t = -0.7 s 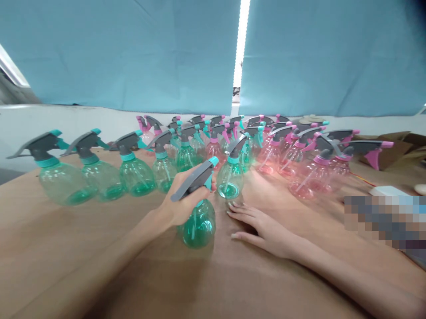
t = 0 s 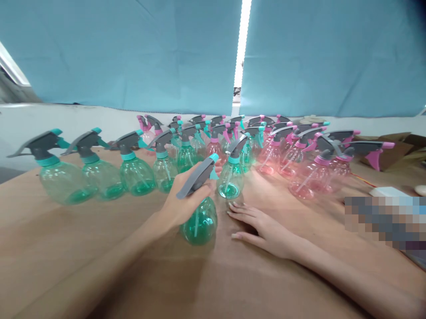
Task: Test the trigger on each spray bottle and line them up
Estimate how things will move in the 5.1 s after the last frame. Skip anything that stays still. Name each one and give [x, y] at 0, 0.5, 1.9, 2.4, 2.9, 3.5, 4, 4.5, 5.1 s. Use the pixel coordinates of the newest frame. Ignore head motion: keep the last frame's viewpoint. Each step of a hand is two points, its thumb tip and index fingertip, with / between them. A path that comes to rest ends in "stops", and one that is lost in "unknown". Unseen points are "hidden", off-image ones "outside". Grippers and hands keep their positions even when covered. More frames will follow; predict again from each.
green spray bottle: [199, 209] [199, 207] [201, 208] [203, 209] [205, 212] [194, 175] [192, 171] stops
pale green spray bottle: [231, 174] [231, 174] [231, 174] [231, 174] [231, 174] [231, 174] [231, 174] [226, 172] [222, 169]
left hand: [213, 184]/[211, 186] [218, 186]/[221, 168] [214, 194]/[217, 192] [213, 193]/[218, 187] [226, 199]/[218, 160] [167, 211]/[171, 203] [172, 216]/[175, 208] [178, 215]/[180, 209] [188, 214]/[192, 210]

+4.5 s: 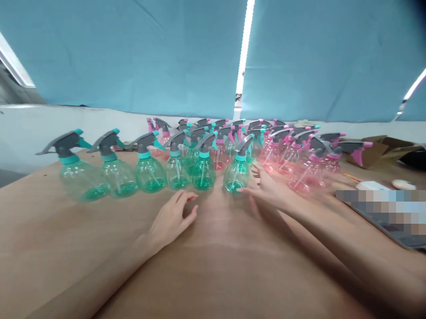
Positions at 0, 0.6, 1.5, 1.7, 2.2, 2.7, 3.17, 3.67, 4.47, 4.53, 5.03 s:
pale green spray bottle: [236, 167] [231, 166] [229, 161] stops
pink spray bottle: [220, 152] [220, 152] [220, 152] [220, 152] [217, 147] [238, 109] [314, 141] [279, 194] [255, 197] stops
left hand: [194, 206]/[196, 201] [203, 206]/[206, 201] [230, 198]/[233, 198] [230, 198]/[233, 198] [228, 198]/[232, 198] [229, 197]/[233, 198] [234, 193]/[233, 195] [292, 180]/[285, 158] [265, 183]/[276, 178] [265, 183]/[276, 179] [264, 184]/[267, 182]

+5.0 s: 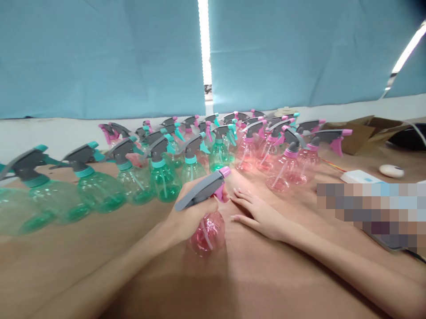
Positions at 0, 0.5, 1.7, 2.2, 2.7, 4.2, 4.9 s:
left hand: [216, 204]/[219, 200] [215, 199]/[221, 189] [218, 205]/[225, 170] [215, 203]/[223, 190] unknown

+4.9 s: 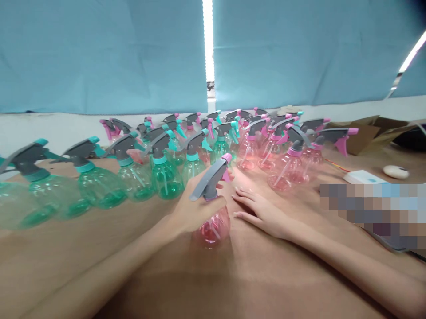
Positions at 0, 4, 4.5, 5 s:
pink spray bottle: [212, 211] hidden [214, 213] [230, 213]

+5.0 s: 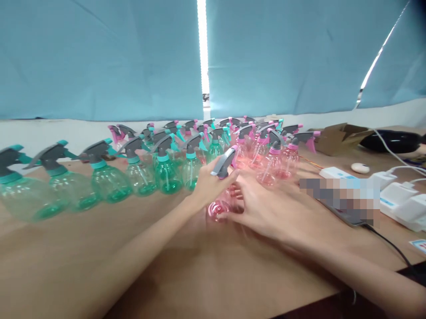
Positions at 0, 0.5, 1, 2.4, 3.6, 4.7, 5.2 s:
pink spray bottle: [220, 192] [219, 166] [216, 161] [217, 151] stops
pink spray bottle: [242, 146] [242, 146] [242, 146] [242, 144] [217, 200] [205, 197] [207, 194]
left hand: [235, 171]/[232, 161] [211, 205]/[212, 205] [212, 209]/[216, 208] [217, 204]/[219, 203] [233, 180]/[232, 157] [216, 185]/[228, 169] [214, 184]/[218, 184]

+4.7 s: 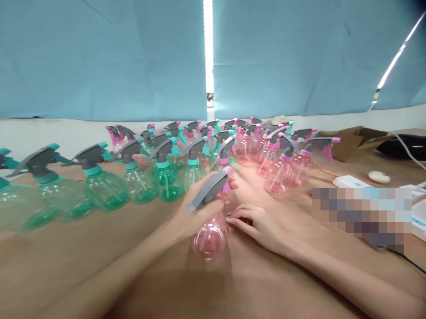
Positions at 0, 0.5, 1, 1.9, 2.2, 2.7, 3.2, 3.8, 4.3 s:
left hand: [223, 200]/[237, 182] [220, 199]/[225, 199] [221, 196]/[225, 193] [218, 195]/[225, 190] [217, 194]/[212, 195] [216, 198]/[209, 199] [216, 197]/[214, 198] [218, 194]/[211, 197] [218, 193]/[212, 197]
right hand: [232, 220]/[230, 226] [230, 227]/[224, 206] stops

